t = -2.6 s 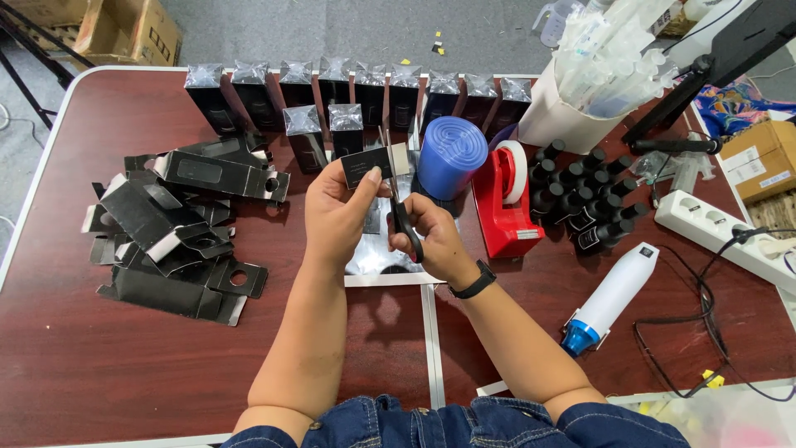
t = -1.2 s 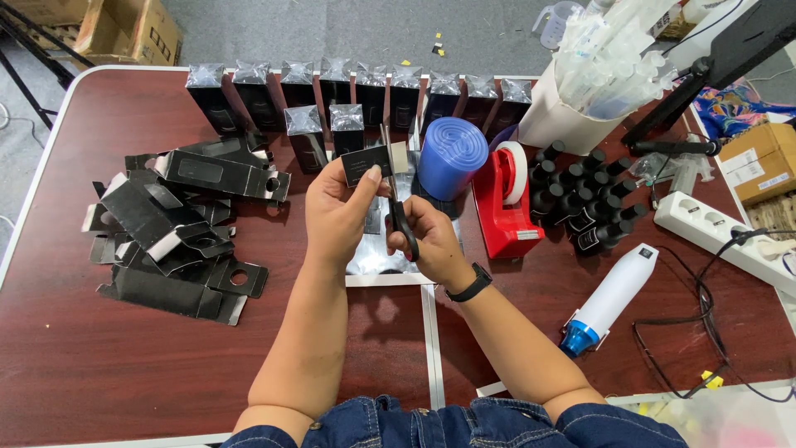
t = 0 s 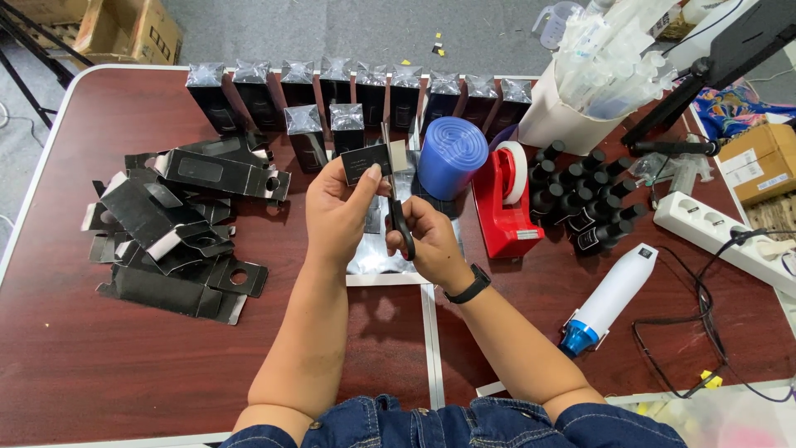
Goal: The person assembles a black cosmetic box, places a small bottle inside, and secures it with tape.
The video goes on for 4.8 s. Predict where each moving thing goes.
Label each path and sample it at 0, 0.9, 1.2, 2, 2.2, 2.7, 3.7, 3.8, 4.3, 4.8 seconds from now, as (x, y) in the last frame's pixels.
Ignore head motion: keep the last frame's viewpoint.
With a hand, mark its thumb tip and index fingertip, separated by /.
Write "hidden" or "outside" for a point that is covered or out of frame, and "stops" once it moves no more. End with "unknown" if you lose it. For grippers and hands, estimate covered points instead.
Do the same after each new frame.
black-handled scissors: (394, 198) (394, 197) (394, 198) (410, 189) (409, 192) (398, 204) stops
left hand: (373, 170)/(374, 160) (373, 169)/(374, 161) (373, 170)/(374, 161) (368, 171)/(362, 161) (366, 169)/(365, 164) (368, 165)/(365, 172) stops

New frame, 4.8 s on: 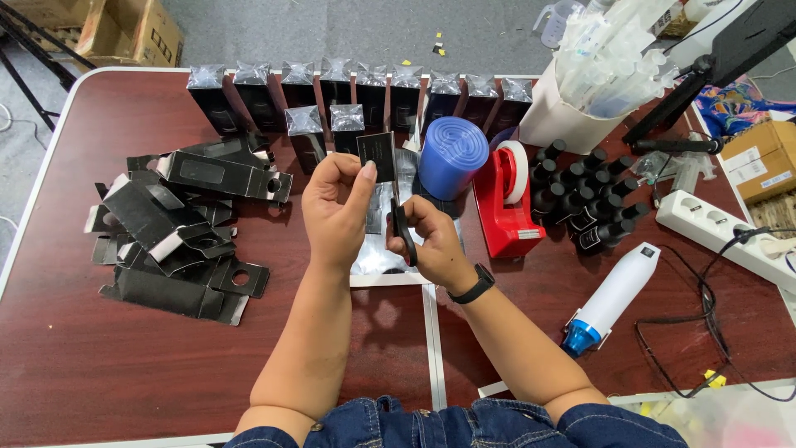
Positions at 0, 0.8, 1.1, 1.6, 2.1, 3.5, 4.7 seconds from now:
left hand: (370, 167)/(368, 178) (369, 166)/(365, 180) (369, 168)/(365, 180) (369, 167)/(364, 179) (368, 167)/(364, 179) (356, 167)/(352, 169) (365, 170)/(355, 181)

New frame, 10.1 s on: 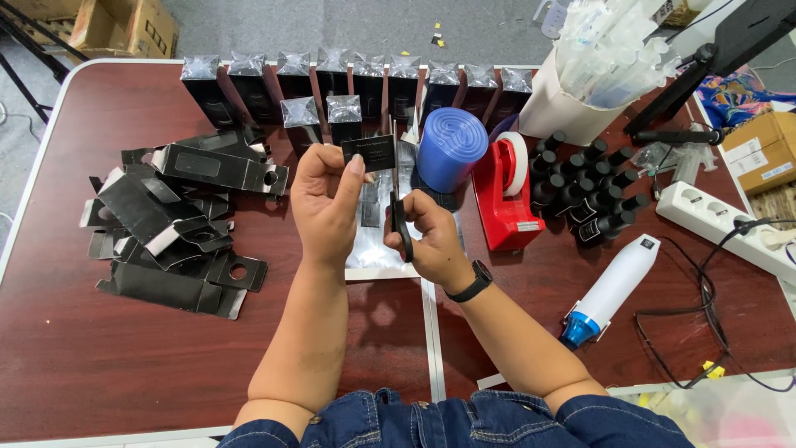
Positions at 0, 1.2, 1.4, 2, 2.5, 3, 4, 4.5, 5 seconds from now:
left hand: (356, 160)/(348, 170) (355, 160)/(348, 171) (353, 159)/(346, 170) (357, 158)/(354, 160) (356, 159)/(348, 154) (350, 154)/(349, 151) (371, 160)/(362, 158) stops
right hand: (381, 239)/(390, 223) (381, 236)/(395, 227) (382, 235)/(397, 227) (382, 234)/(396, 224) (380, 237)/(392, 222) (377, 243)/(386, 223) (387, 257)/(384, 224) stops

